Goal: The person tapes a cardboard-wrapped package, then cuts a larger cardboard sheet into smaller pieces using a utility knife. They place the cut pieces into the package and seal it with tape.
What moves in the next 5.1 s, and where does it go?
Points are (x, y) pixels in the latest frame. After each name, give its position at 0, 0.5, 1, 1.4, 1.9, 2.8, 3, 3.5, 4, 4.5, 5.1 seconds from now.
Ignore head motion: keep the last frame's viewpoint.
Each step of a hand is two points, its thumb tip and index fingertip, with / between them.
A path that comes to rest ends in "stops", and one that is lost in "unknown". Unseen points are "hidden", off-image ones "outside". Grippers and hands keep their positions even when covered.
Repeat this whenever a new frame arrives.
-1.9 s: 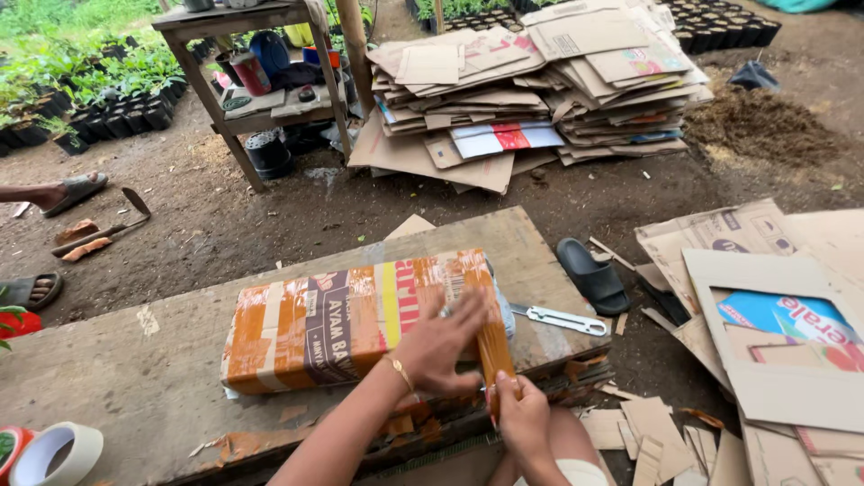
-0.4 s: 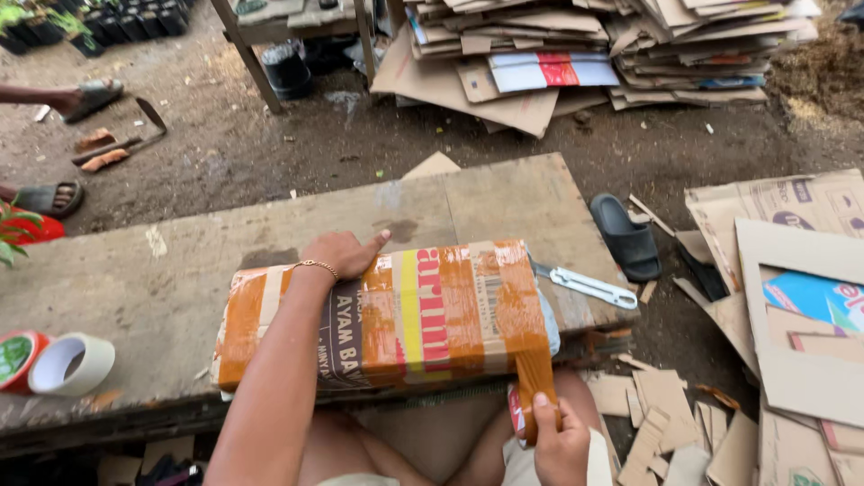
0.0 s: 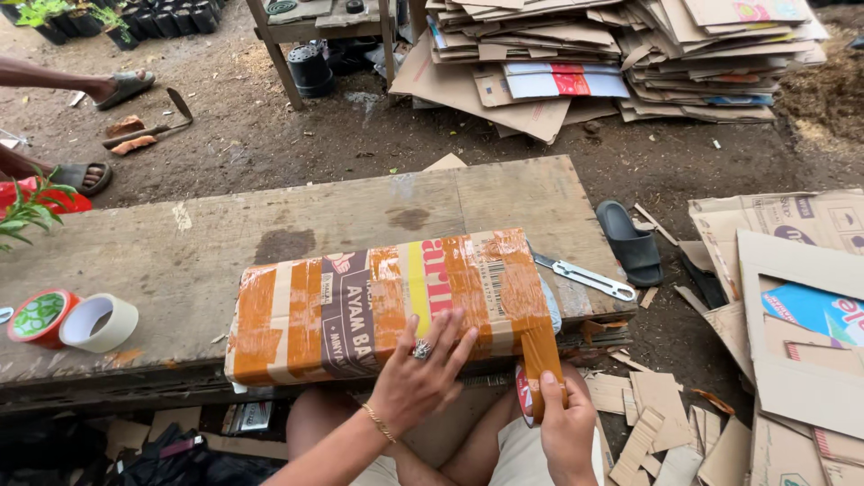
taped cardboard package: (385, 308) (383, 307) (377, 252) (381, 242) (395, 216) (380, 307) (370, 309) (370, 303) (370, 296) (366, 299) (362, 307)
brown tape roll: (536, 392) (559, 384) (541, 221) (535, 280) (511, 177) (496, 239) (497, 234) (505, 282) (518, 355) (503, 365) (503, 367)
left hand: (460, 371)/(470, 327) (438, 341)/(473, 278) (510, 280)/(500, 188) (507, 257)/(494, 182) (459, 167)/(422, 168) (422, 237)/(395, 246) (449, 285)/(419, 232) (491, 354)/(468, 251) (486, 344)/(471, 249) (482, 338)/(518, 272) (514, 211)/(477, 223)
right hand: (549, 374)/(533, 385) (583, 353)/(562, 358) (554, 168)/(536, 190) (549, 246)/(534, 255) (518, 130)/(513, 158) (510, 205)/(502, 229) (503, 232)/(506, 244) (518, 254)/(506, 275) (536, 327)/(518, 347) (520, 339)/(506, 355) (518, 346)/(505, 360)

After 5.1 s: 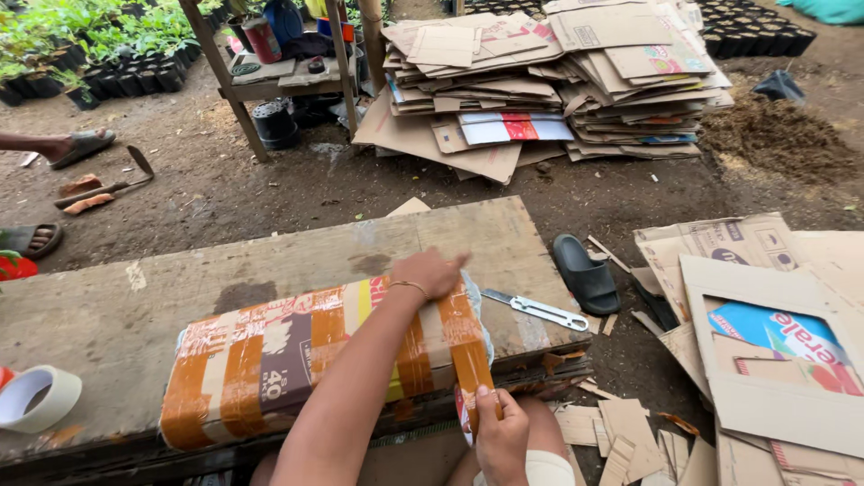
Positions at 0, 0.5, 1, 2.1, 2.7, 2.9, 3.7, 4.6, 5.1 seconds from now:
taped cardboard package: (324, 359) (334, 349) (320, 354) (319, 308) (317, 305) (315, 308) (321, 310) (321, 310) (335, 309)
brown tape roll: (470, 410) (477, 410) (481, 389) (467, 348) (465, 386) (469, 379) (476, 377) (453, 402) (420, 438)
silver utility knife: (537, 311) (537, 311) (537, 311) (537, 311) (537, 311) (537, 311) (553, 301) (528, 333) (532, 329)
left hand: (469, 254)/(437, 267) (387, 408)/(394, 370) (337, 392)/(384, 317) (431, 330)/(417, 247) (429, 324)/(489, 285) (435, 310)/(491, 299) (475, 355)/(431, 322) (459, 358)/(455, 351) (429, 399)/(420, 384)
right hand: (484, 387)/(471, 403) (492, 386)/(481, 404) (487, 359)/(478, 351) (478, 321)/(467, 332) (474, 361)/(459, 374) (493, 361)/(481, 360) (583, 316)/(575, 303) (556, 330)/(536, 320) (444, 282)/(452, 263)

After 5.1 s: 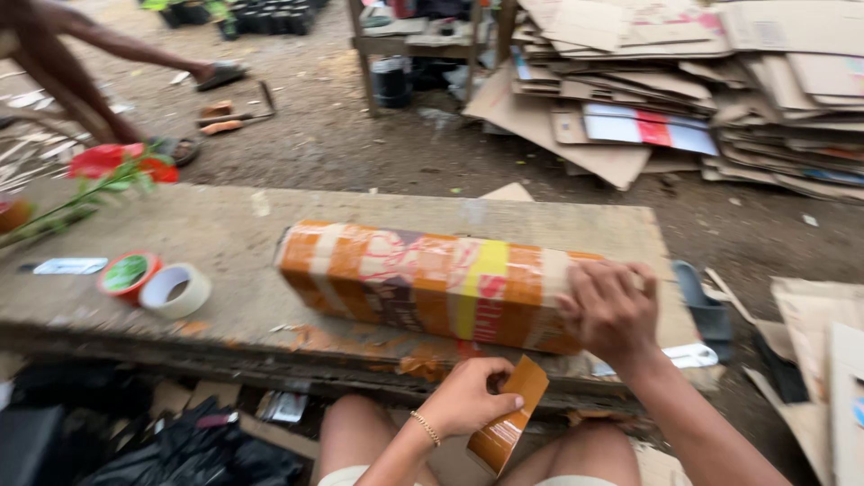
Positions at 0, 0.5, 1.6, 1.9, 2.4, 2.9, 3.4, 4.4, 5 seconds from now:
taped cardboard package: (445, 286) (460, 279) (446, 307) (349, 353) (499, 400) (512, 429) (506, 422) (543, 411) (543, 411)
brown tape roll: (497, 435) (238, 283) (251, 312) stops
left hand: (518, 401)/(508, 382) (252, 290)/(238, 271) (374, 375)/(363, 364) (290, 414)/(326, 360) (457, 471)/(423, 363) outside/(433, 364) (477, 458)/(447, 335) outside outside
right hand: (568, 288)/(579, 269) (550, 325)/(589, 273) (351, 330)/(308, 238) (323, 368)/(291, 205) (557, 479)/(532, 396) outside/(551, 383) (527, 468)/(564, 349) outside outside

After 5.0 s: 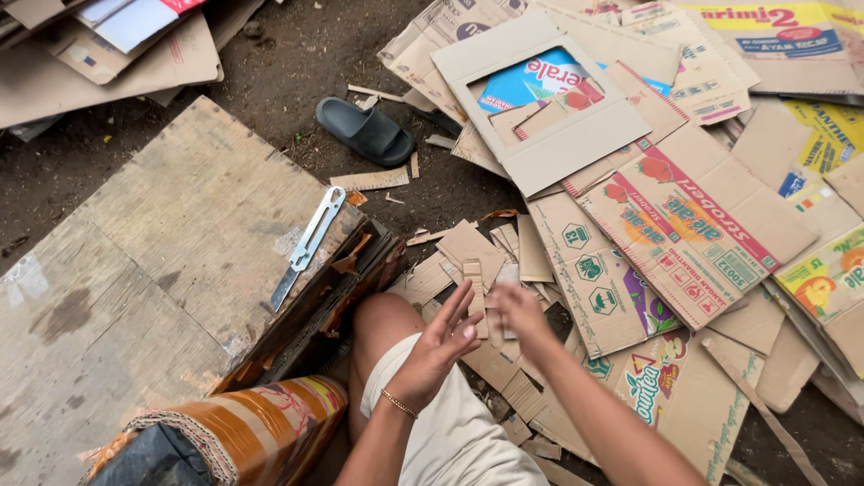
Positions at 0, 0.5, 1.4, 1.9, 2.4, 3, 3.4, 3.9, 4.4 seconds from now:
silver utility knife: (309, 246) (309, 246) (309, 246) (309, 246) (307, 244) (370, 212) (129, 162) outside outside
cardboard sheet with window cutout: (537, 101) (537, 101) (533, 89) (304, 11) outside (144, 123) (119, 119) (136, 115) (145, 108)
left hand: (471, 329)/(467, 288) (410, 301)/(418, 273) (427, 296)/(437, 276) (236, 356)/(97, 316) outside outside outside outside outside
right hand: (498, 297)/(493, 289) (544, 183)/(550, 178) (526, 156)/(531, 160) (330, 222)/(320, 196) (321, 251)/(285, 228) (403, 224)/(403, 220) (195, 206)/(204, 186) (56, 179)/(65, 135) (54, 173)/(55, 135)

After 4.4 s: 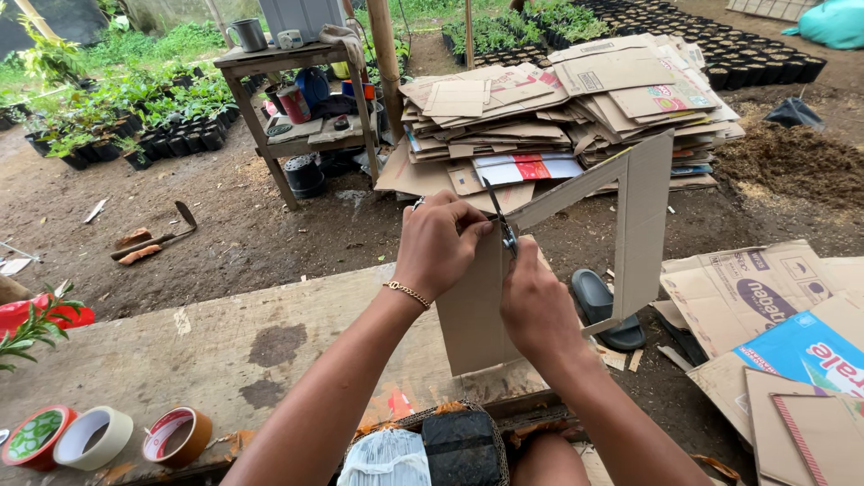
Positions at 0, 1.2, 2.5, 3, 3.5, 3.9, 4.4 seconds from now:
silver utility knife: (505, 229) (515, 258) (515, 220) (527, 251) (529, 270) (531, 246) (529, 284)
cardboard sheet with window cutout: (562, 257) (582, 258) (585, 258) (605, 267) (606, 247) (607, 274) (606, 271)
left hand: (483, 226)/(483, 226) (486, 228)/(485, 227) (493, 222)/(493, 222) (503, 224)/(501, 224) (502, 217)/(498, 218) (512, 221)/(510, 221) (508, 226)/(506, 224)
right hand: (514, 266)/(523, 251) (519, 299)/(530, 286) (518, 262)/(536, 253) (526, 287)/(539, 280) (525, 292)/(536, 292) (531, 281)/(544, 275) (526, 313)/(540, 308)

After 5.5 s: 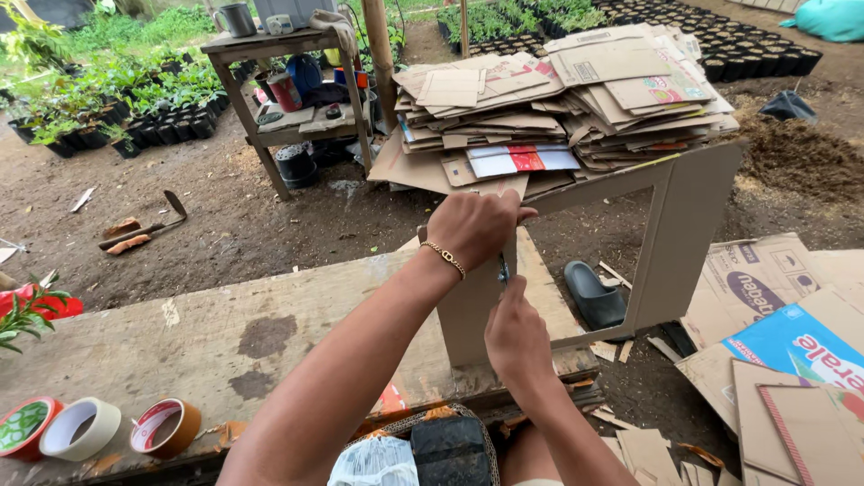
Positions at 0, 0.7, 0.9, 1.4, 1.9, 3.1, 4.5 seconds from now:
silver utility knife: (504, 273) (506, 306) (507, 307) (510, 324) (520, 372) (518, 323) (527, 366)
left hand: (534, 214)/(497, 215) (534, 210)/(496, 212) (534, 209)/(496, 212) (532, 208)/(496, 212) (526, 199)/(493, 199) (547, 212)/(512, 209) (543, 213)/(508, 210)
right hand: (500, 301)/(513, 293) (502, 330)/(514, 324) (504, 335)/(516, 328) (508, 349)/(518, 343) (517, 390)/(526, 374) (515, 349)/(527, 341) (529, 389)/(528, 383)

